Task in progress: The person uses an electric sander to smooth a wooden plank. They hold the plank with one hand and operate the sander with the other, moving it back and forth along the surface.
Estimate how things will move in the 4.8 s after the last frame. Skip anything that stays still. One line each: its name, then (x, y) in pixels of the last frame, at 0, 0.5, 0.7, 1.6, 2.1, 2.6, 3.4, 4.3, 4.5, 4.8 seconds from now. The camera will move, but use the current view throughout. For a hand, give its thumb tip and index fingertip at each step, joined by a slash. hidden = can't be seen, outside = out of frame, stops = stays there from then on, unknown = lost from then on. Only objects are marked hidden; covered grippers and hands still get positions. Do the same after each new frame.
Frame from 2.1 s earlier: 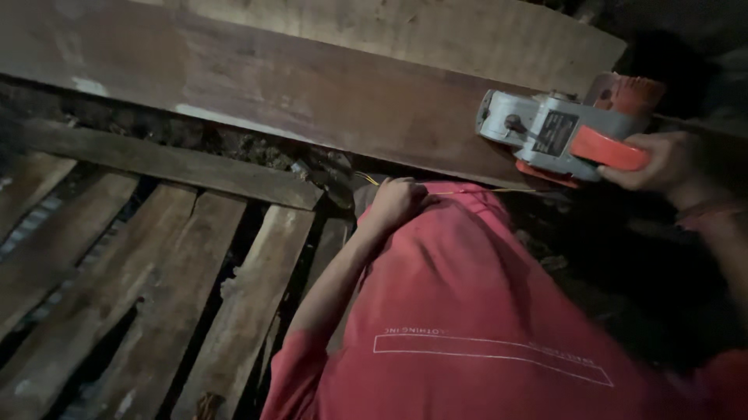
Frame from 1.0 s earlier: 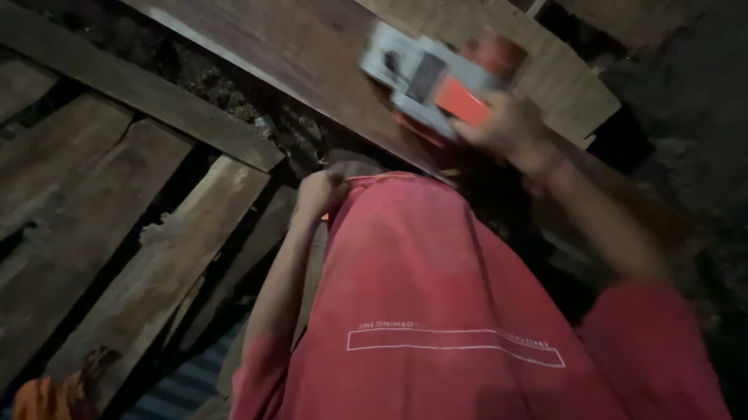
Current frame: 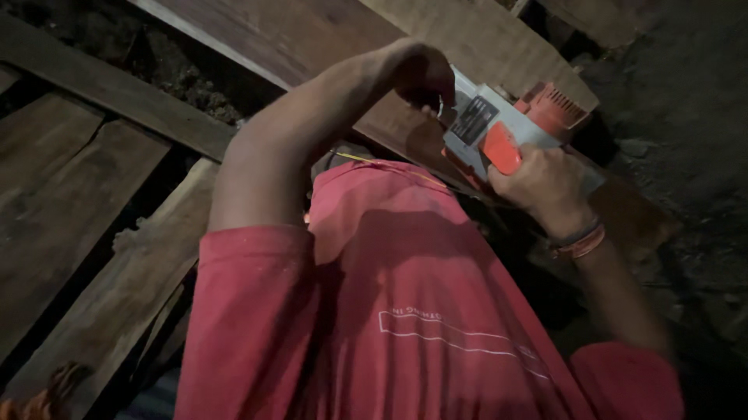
grey and orange electric sander: (503, 131) (512, 125) (507, 128) (482, 96) (325, 16) (444, 122) (398, 85) (470, 171) (477, 178) (411, 130)
thin yellow and red power cord: (380, 166) (404, 173) (411, 179) (395, 179) (311, 161) (376, 174) (322, 152) (387, 180) (389, 192) (322, 157)
left hand: (455, 100)/(440, 107) (442, 108)/(439, 102) (427, 110)/(429, 108) (359, 187)/(351, 183) (282, 176)/(276, 178) (340, 179)/(328, 174) (288, 160)/(277, 163) (357, 179)/(355, 174) (357, 185)/(345, 181) (290, 159)/(280, 160)
right hand: (496, 162)/(523, 168) (496, 159)/(511, 163) (493, 162)/(520, 158) (502, 130)/(520, 117) (344, 54)/(361, 32) (446, 161)/(465, 141) (402, 123)/(417, 105) (479, 208)/(493, 191) (490, 215)/(506, 209) (417, 167)/(438, 168)

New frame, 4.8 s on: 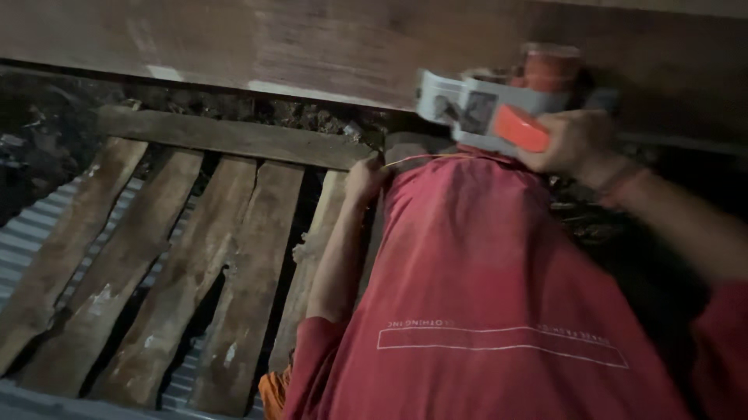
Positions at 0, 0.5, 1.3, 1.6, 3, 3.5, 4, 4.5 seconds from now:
grey and orange electric sander: (500, 110) (372, 97) (534, 108) (406, 99) (395, 90) (491, 64) (516, 65) (326, 25)
thin yellow and red power cord: (418, 156) (371, 176) (457, 167) (381, 153) (376, 158) (453, 147) (452, 140) (383, 141)
left hand: (389, 169)/(381, 172) (355, 187)/(350, 197) (430, 176)/(418, 175) (357, 175)/(354, 178) (359, 173)/(354, 170) (416, 160)/(412, 156) (422, 152)/(419, 148) (362, 165)/(361, 166)
right hand: (518, 147)/(545, 139) (377, 128)/(384, 113) (562, 147)/(582, 128) (422, 131)/(434, 109) (418, 119)/(435, 101) (524, 104)/(540, 83) (556, 100)/(575, 79) (350, 53)/(364, 32)

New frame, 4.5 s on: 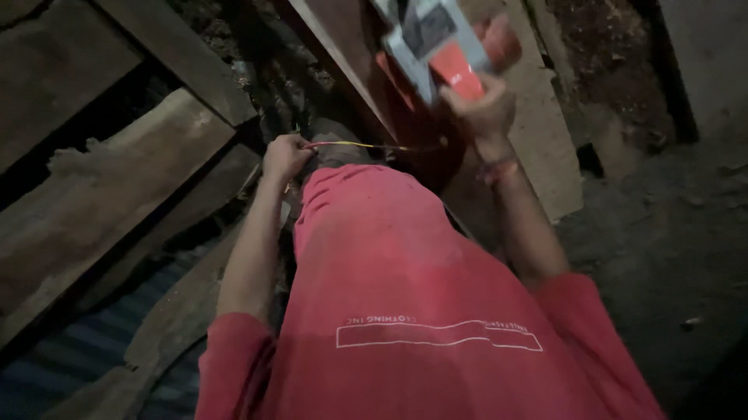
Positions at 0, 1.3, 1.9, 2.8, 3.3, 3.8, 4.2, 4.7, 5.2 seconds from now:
grey and orange electric sander: (442, 44) (504, 134) (457, 99) (419, 152) (471, 179) (481, 202) (441, 99) (504, 198) (517, 227)
thin yellow and red power cord: (348, 144) (411, 178) (364, 167) (332, 174) (372, 192) (408, 210) (326, 140) (416, 203) (458, 235)
left hand: (314, 150)/(306, 147) (377, 177)/(374, 173) (329, 169)/(322, 166) (309, 178)/(298, 177) (350, 192)/(347, 184) (393, 205)/(382, 195) (299, 140)/(287, 134) (395, 198)/(388, 188) (443, 232)/(431, 220)
right hand: (443, 86)/(461, 81) (517, 174)/(532, 166) (463, 142)/(479, 134) (421, 188)/(438, 186) (465, 215)/(481, 197) (484, 236)/(497, 232) (434, 132)/(448, 132) (496, 227)/(508, 219) (519, 257)/(531, 254)

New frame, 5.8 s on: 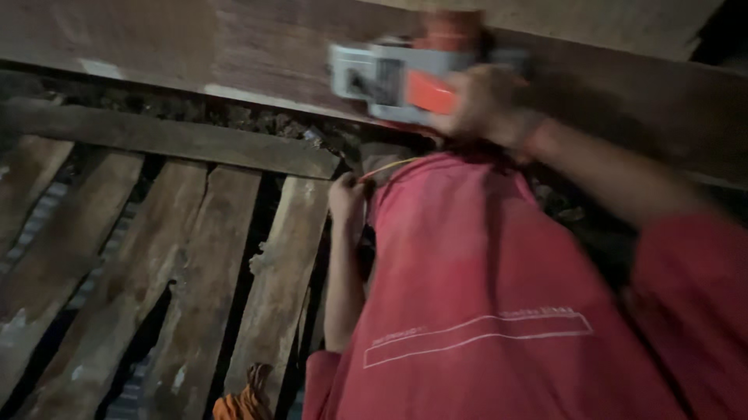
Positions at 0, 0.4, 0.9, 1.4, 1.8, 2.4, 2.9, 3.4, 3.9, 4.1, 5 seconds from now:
grey and orange electric sander: (411, 79) (415, 63) (577, 66) (398, 33) (460, 52) (491, 53) (317, 45) (440, 38) (547, 35) (453, 42) (712, 123)
thin yellow and red power cord: (388, 166) (400, 163) (484, 167) (492, 162) (483, 153) (485, 161) (451, 158) (467, 143) (517, 159) (505, 163) (587, 183)
left hand: (364, 181)/(360, 181) (381, 176)/(374, 169) (458, 178)/(450, 174) (443, 173)/(440, 174) (454, 171)/(441, 167) (442, 171)/(441, 171) (437, 164)/(438, 163) (442, 163)/(437, 158) (468, 172)/(459, 166) (463, 171)/(454, 162) (544, 192)/(523, 185)
right hand: (423, 113)/(442, 89) (423, 104)/(439, 65) (610, 104)/(639, 79) (427, 59)/(440, 25) (490, 90)/(499, 59) (531, 80)/(550, 56) (343, 61)/(350, 33) (488, 69)/(491, 43) (596, 66)/(611, 40) (491, 71)/(507, 44) (697, 166)/(731, 154)

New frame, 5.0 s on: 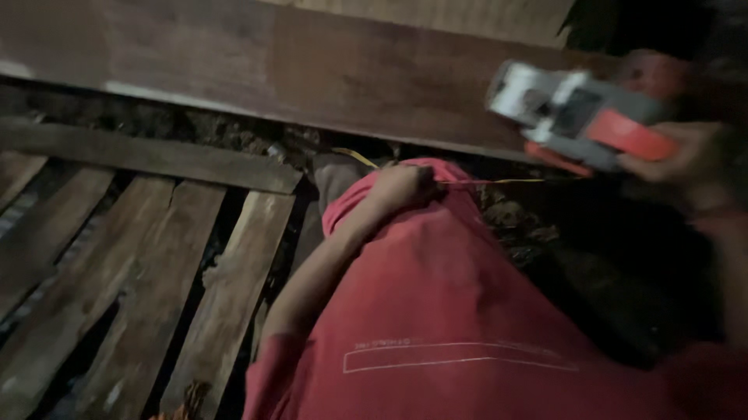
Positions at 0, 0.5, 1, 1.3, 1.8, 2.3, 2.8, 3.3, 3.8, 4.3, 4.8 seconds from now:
grey and orange electric sander: (587, 117) (502, 89) (268, 36) (247, 44) (632, 131) (551, 95) (415, 52) (540, 129) (638, 113) (505, 70) (535, 116)
thin yellow and red power cord: (479, 182) (407, 173) (317, 167) (320, 183) (508, 196) (467, 173) (390, 172) (444, 182) (517, 197) (450, 181) (458, 183)
left hand: (438, 191)/(421, 186) (369, 187)/(357, 180) (278, 184)/(272, 181) (286, 203)/(277, 197) (457, 208)/(457, 197) (423, 188)/(412, 185) (354, 193)/(344, 196) (419, 187)/(409, 182) (475, 210)/(459, 200) (393, 200)/(386, 196) (421, 192)/(414, 188)
right hand: (579, 160)/(611, 147) (537, 129)/(555, 105) (295, 79)/(306, 51) (248, 81)/(263, 48) (609, 158)/(625, 133) (591, 130)/(609, 110) (415, 85)/(439, 53) (546, 168)/(564, 135) (658, 145)/(679, 123) (533, 111)/(552, 81) (553, 150)/(567, 135)

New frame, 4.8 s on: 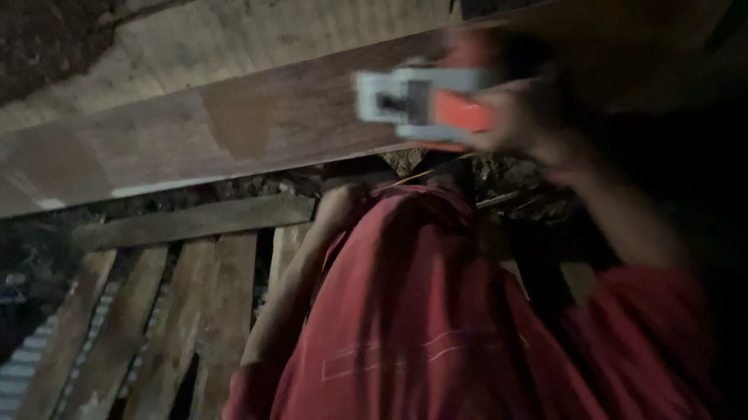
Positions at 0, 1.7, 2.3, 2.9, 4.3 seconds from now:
grey and orange electric sander: (432, 103) (568, 107) (519, 95) (322, 147) (136, 208)
thin yellow and red power cord: (407, 180) (485, 178) (442, 187) (349, 203) (278, 233)
left hand: (372, 200)/(368, 197) (442, 196)/(438, 188) (406, 208)/(392, 203) (333, 225)/(327, 225) (275, 254)/(281, 252)
right hand: (461, 129)/(472, 110) (603, 146)/(625, 134) (566, 124)/(580, 102) (350, 166)/(364, 149) (155, 219)/(163, 203)

